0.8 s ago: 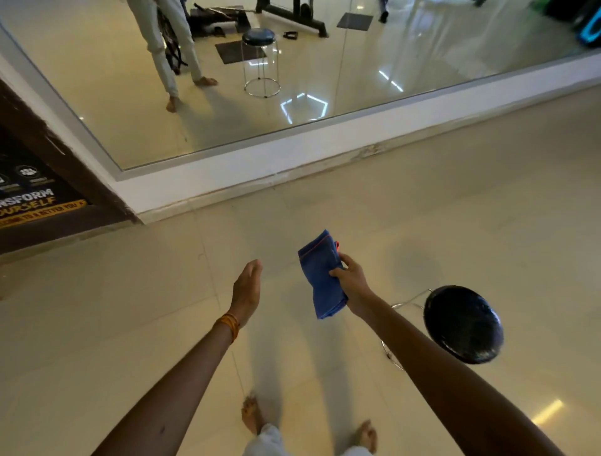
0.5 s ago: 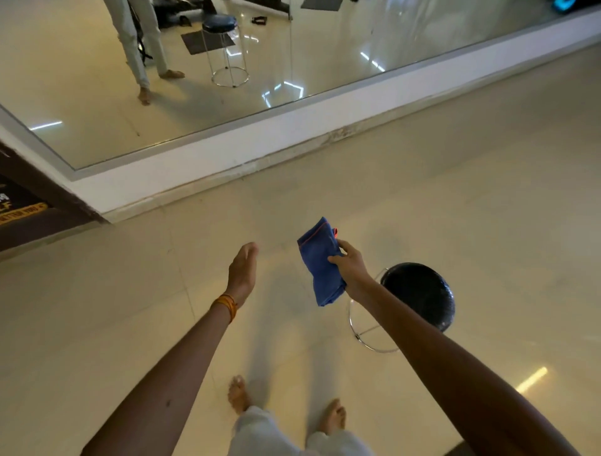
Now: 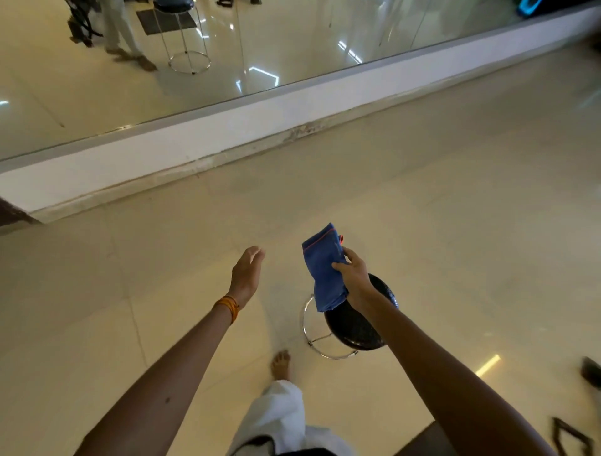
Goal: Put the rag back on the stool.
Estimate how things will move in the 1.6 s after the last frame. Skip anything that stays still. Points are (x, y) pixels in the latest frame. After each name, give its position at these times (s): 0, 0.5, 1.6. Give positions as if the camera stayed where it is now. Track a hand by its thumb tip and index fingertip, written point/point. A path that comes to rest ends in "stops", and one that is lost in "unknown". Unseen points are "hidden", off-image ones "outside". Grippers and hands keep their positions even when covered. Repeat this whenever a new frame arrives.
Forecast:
folded blue rag: (326, 267) (375, 272) (368, 309)
left hand: (261, 250)/(260, 249) (318, 261)/(310, 261) (337, 337)/(330, 333)
right hand: (334, 267)/(333, 253) (384, 272)/(379, 260) (375, 307)/(368, 294)

